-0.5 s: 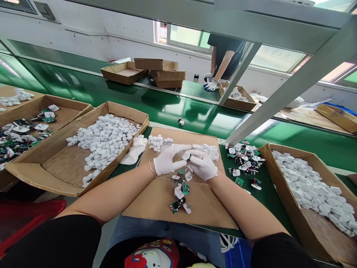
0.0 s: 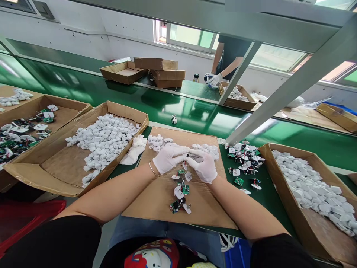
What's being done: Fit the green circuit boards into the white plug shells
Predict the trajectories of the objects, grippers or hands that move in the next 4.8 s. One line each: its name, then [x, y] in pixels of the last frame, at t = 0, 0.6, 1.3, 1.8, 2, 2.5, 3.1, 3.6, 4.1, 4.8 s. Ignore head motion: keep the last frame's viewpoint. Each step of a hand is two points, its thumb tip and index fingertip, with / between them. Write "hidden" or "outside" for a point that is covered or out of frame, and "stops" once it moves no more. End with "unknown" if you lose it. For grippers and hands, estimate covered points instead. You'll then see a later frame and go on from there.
left hand: [187, 156]/[193, 151] [187, 154]/[193, 151] [187, 165]/[188, 153] [187, 166]/[189, 151] [187, 167]/[189, 152] [188, 165]/[191, 153] [188, 162]/[193, 154] stops
right hand: [186, 159]/[185, 150] [186, 159]/[185, 149] [185, 161]/[182, 157] [187, 157]/[188, 164] [186, 157]/[187, 164] [186, 156]/[187, 165] [184, 158]/[181, 159] [185, 156]/[182, 159] [188, 154]/[188, 164] [186, 157]/[184, 162]

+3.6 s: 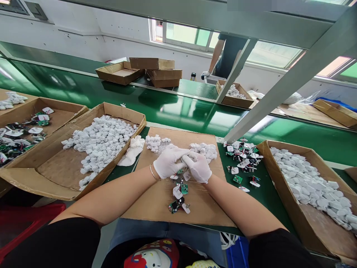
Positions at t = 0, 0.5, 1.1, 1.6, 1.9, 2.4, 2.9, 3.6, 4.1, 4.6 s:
left hand: [186, 161]/[192, 155] [186, 161]/[190, 152] [185, 161]/[189, 150] [187, 165]/[192, 150] [187, 165]/[190, 149] [185, 159]/[188, 149] [184, 161]/[190, 151] [186, 162]/[191, 154] [183, 162]/[188, 156] [181, 163]/[188, 157]
right hand: [183, 156]/[180, 159] [185, 154]/[186, 163] [184, 157]/[182, 162] [184, 160]/[184, 160] [183, 158]/[181, 157] [183, 156]/[180, 160] [183, 157]/[179, 160] [182, 161]/[181, 161] [180, 164]/[180, 160] [180, 164]/[179, 164]

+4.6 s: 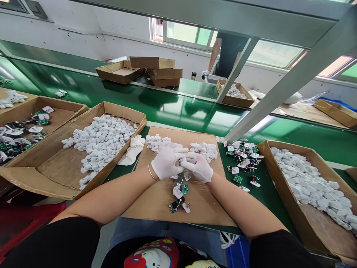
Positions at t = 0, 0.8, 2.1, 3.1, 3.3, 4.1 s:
green circuit board with wired white plug plate: [186, 169] [186, 168] [186, 150] [183, 124] stops
white plug shell: [183, 160] [183, 160] [182, 146] [177, 122] stops
left hand: [181, 162]/[188, 156] [187, 166]/[193, 157] [183, 147]/[183, 140] [173, 151]/[174, 150] [175, 149]/[178, 147] [180, 158]/[189, 154]
right hand: [181, 163]/[180, 163] [182, 158]/[182, 165] [197, 147]/[196, 137] [190, 143]/[188, 139] [187, 154]/[184, 149] [184, 158]/[183, 152]

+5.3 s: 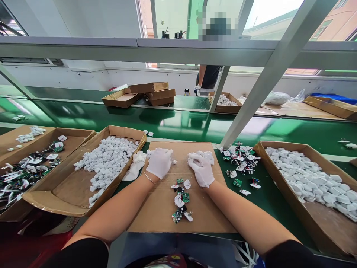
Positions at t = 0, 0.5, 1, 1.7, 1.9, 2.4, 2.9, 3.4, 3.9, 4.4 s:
green circuit board with wired white plug plate: [179, 182] [178, 181] [178, 168] [180, 162] [179, 162] [181, 168] [181, 167] [181, 166] [182, 166] [183, 169]
left hand: [168, 159]/[172, 155] [180, 178]/[186, 177] [181, 168]/[183, 164] [181, 164]/[180, 158] [179, 164]/[179, 157] [181, 171]/[184, 164] [182, 169]/[183, 163] [183, 168]/[182, 160] [183, 168]/[182, 160] [182, 171]/[184, 164]
right hand: [189, 162]/[188, 157] [189, 160]/[192, 151] [188, 163]/[189, 160] [186, 168]/[179, 168] [185, 170]/[179, 169] [187, 164]/[189, 158] [187, 163]/[187, 158] [187, 165]/[184, 160] [187, 165]/[181, 162] [185, 167]/[185, 165]

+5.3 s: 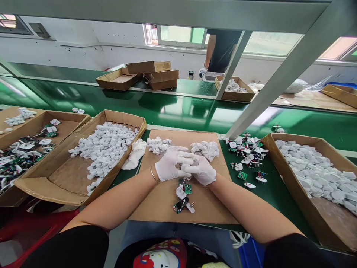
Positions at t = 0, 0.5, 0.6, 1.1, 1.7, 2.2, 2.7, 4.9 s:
left hand: [193, 176]/[195, 170] [189, 172]/[196, 161] [189, 172]/[196, 162] [190, 173]/[197, 162] [192, 173]/[199, 163] [191, 173]/[199, 162] [191, 173]/[199, 162] [194, 174]/[196, 159]

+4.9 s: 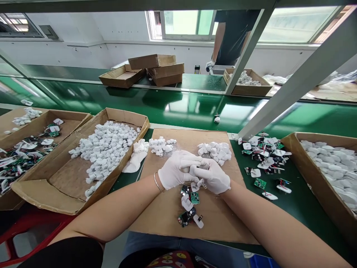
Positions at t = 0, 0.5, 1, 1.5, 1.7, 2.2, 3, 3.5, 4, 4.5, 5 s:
green circuit board with wired white plug plate: [195, 178] [199, 168] [196, 175] [198, 172] [197, 174] [198, 176] [196, 178] [197, 170] [197, 171] [196, 172] [194, 176]
white plug shell: [194, 170] [193, 164] [192, 167] [192, 165] [192, 166] [192, 168] [191, 166] [192, 164] [193, 162] [192, 164] [190, 165]
left hand: [203, 183]/[205, 164] [197, 176]/[198, 153] [197, 172]/[201, 170] [195, 170]/[200, 157] [196, 172]/[201, 163] [197, 175]/[202, 164] [195, 169]/[202, 161] [196, 171]/[200, 160] [196, 171]/[202, 155] [194, 171]/[198, 162] [192, 167]/[195, 163]
right hand: [191, 170]/[188, 170] [196, 167]/[194, 168] [194, 169]/[192, 170] [195, 165]/[195, 172] [194, 168]/[194, 171] [194, 171]/[194, 175] [189, 166]/[186, 170] [196, 162]/[196, 169] [200, 161]/[195, 166] [197, 163]/[194, 171] [192, 165]/[189, 163]

